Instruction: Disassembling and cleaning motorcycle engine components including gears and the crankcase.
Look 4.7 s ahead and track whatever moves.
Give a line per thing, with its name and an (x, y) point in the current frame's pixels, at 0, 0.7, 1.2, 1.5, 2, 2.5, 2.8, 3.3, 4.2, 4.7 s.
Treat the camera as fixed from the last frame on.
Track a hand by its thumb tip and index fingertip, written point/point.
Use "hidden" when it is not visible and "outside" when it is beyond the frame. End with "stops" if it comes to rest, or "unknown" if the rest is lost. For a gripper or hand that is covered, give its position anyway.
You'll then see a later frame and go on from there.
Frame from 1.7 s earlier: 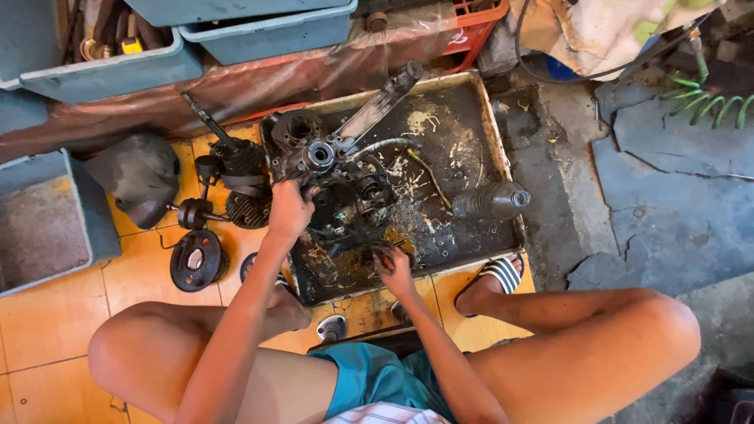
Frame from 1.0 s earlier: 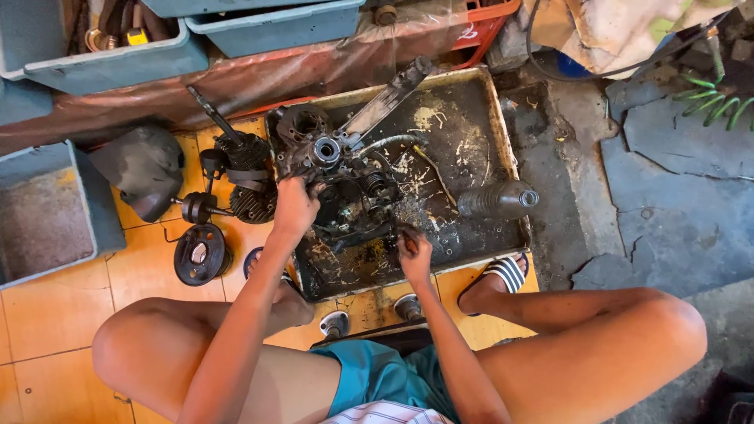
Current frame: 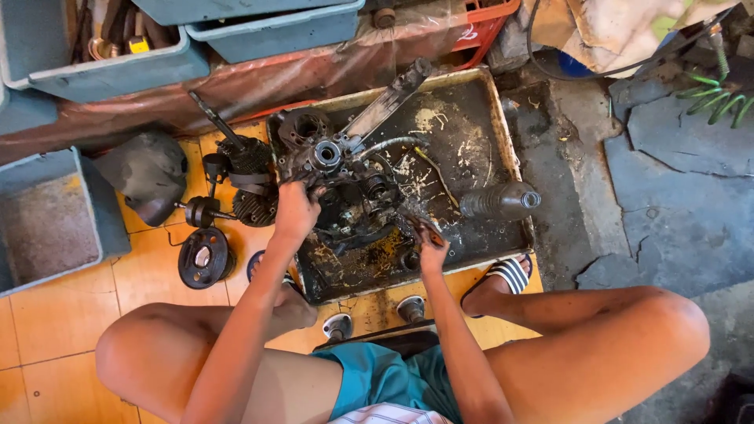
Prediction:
cleaning brush with orange handle: (424, 228) (439, 232) (422, 260) (416, 264) (373, 246) (343, 237) (335, 241) (343, 240) stops
right hand: (424, 232)/(436, 236) (438, 232)/(453, 240) (415, 265)/(419, 265) (410, 268)/(414, 272) (367, 247)/(363, 240) (336, 237)/(333, 227) (330, 246)/(325, 235) (343, 246)/(338, 235) (354, 246)/(350, 243) (354, 247)/(355, 255)

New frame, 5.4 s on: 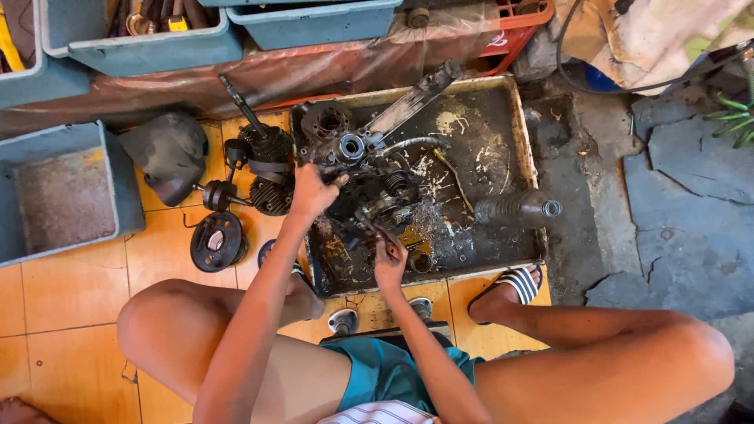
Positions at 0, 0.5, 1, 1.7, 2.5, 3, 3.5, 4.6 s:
cleaning brush with orange handle: (382, 236) (395, 232) (385, 232) (391, 237) (412, 241) (430, 260) (433, 252) (388, 231)
right hand: (380, 242)/(374, 240) (390, 234)/(387, 233) (378, 233)/(376, 226) (384, 240)/(383, 248) (406, 246)/(410, 262) (419, 261)/(426, 268) (428, 254)/(429, 264) (386, 234)/(387, 220)

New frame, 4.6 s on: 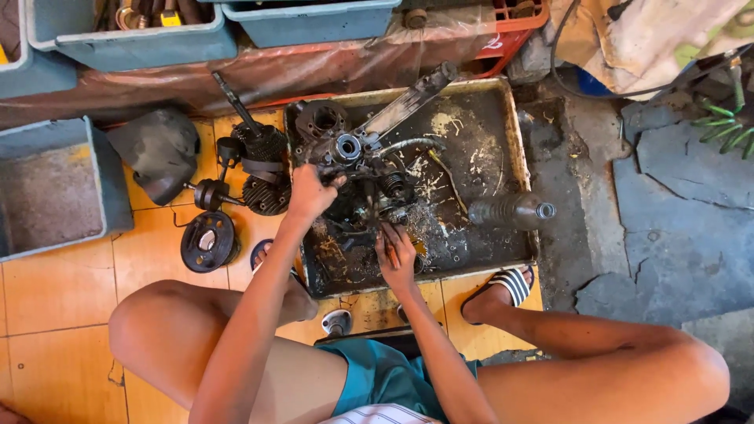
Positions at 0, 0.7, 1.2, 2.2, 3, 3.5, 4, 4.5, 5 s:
cleaning brush with orange handle: (384, 233) (376, 224) (371, 223) (360, 226) (365, 229) (367, 234) (383, 228) (371, 222) (364, 233)
left hand: (344, 181)/(326, 194) (341, 183)/(330, 186) (343, 183)/(330, 185) (348, 182)/(331, 184) (344, 178)/(326, 190) (347, 182)/(332, 184) (341, 179)/(324, 178) stops
right hand: (382, 236)/(383, 222) (368, 229)/(371, 216) (365, 234)/(369, 218) (355, 229)/(356, 215) (367, 239)/(365, 233) (364, 236)/(364, 244) (376, 225)/(386, 233) (372, 228)/(366, 232) (361, 236)/(359, 233)

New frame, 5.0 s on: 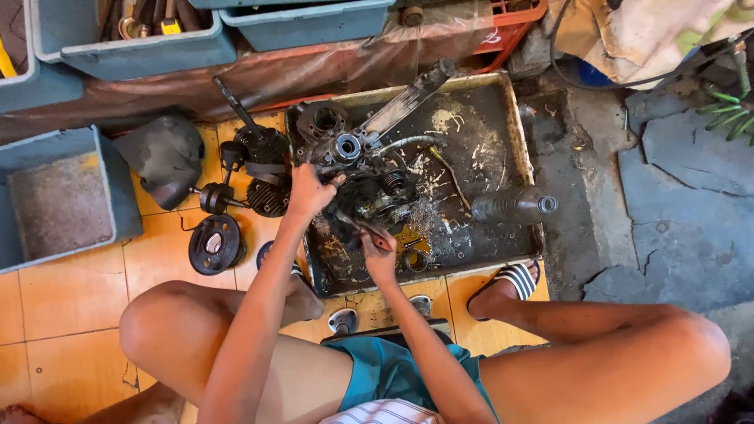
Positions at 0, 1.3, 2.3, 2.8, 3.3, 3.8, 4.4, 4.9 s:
cleaning brush with orange handle: (366, 232) (381, 242) (391, 231) (381, 237) (382, 238) (386, 237) (382, 237) (389, 232)
right hand: (364, 234)/(362, 232) (375, 239)/(373, 245) (382, 230)/(380, 235) (372, 238)/(372, 240) (371, 241)/(370, 240) (382, 234)/(381, 227) (373, 239)/(372, 233) (382, 235)/(380, 234)

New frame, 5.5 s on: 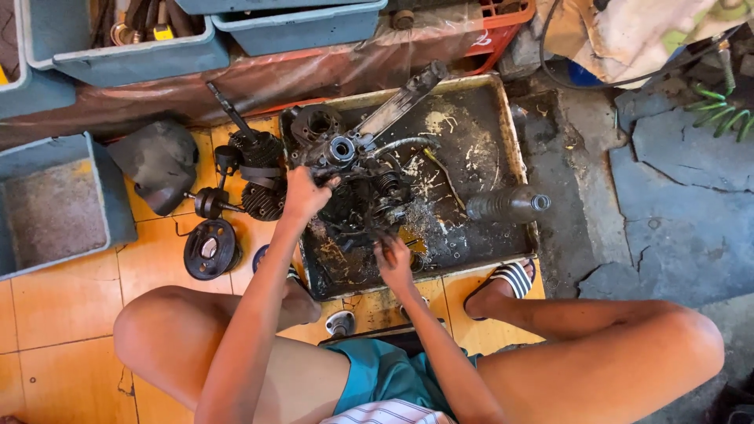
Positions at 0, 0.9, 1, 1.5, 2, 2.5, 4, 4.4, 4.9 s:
cleaning brush with orange handle: (383, 241) (372, 249) (378, 248) (375, 252) (375, 253) (379, 260) (367, 265) (374, 266) (354, 265)
right hand: (379, 242)/(377, 233) (366, 250)/(365, 244) (372, 250)/(371, 245) (373, 248)/(372, 238) (370, 252)/(369, 243) (376, 265)/(376, 257) (362, 271)/(362, 253) (369, 271)/(373, 256) (349, 278)/(349, 257)

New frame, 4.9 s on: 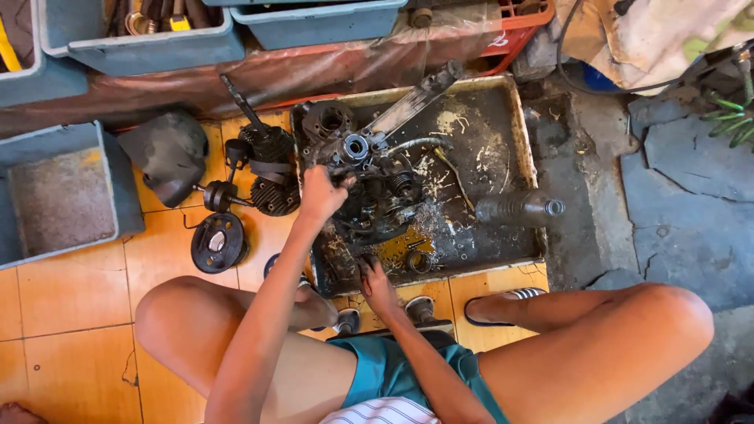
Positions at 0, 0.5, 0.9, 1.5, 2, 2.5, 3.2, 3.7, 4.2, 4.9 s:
cleaning brush with orange handle: (364, 264) (355, 259) (355, 256) (349, 253) (342, 255) (342, 258) (362, 263) (366, 263) (360, 271) (367, 263)
right hand: (358, 277)/(359, 255) (355, 274)/(352, 256) (355, 274)/(352, 261) (349, 258)/(350, 252) (342, 254)/(341, 245) (345, 278)/(344, 266) (363, 266)/(361, 258) (364, 271)/(366, 251) (360, 283)/(358, 274) (365, 265)/(363, 253)

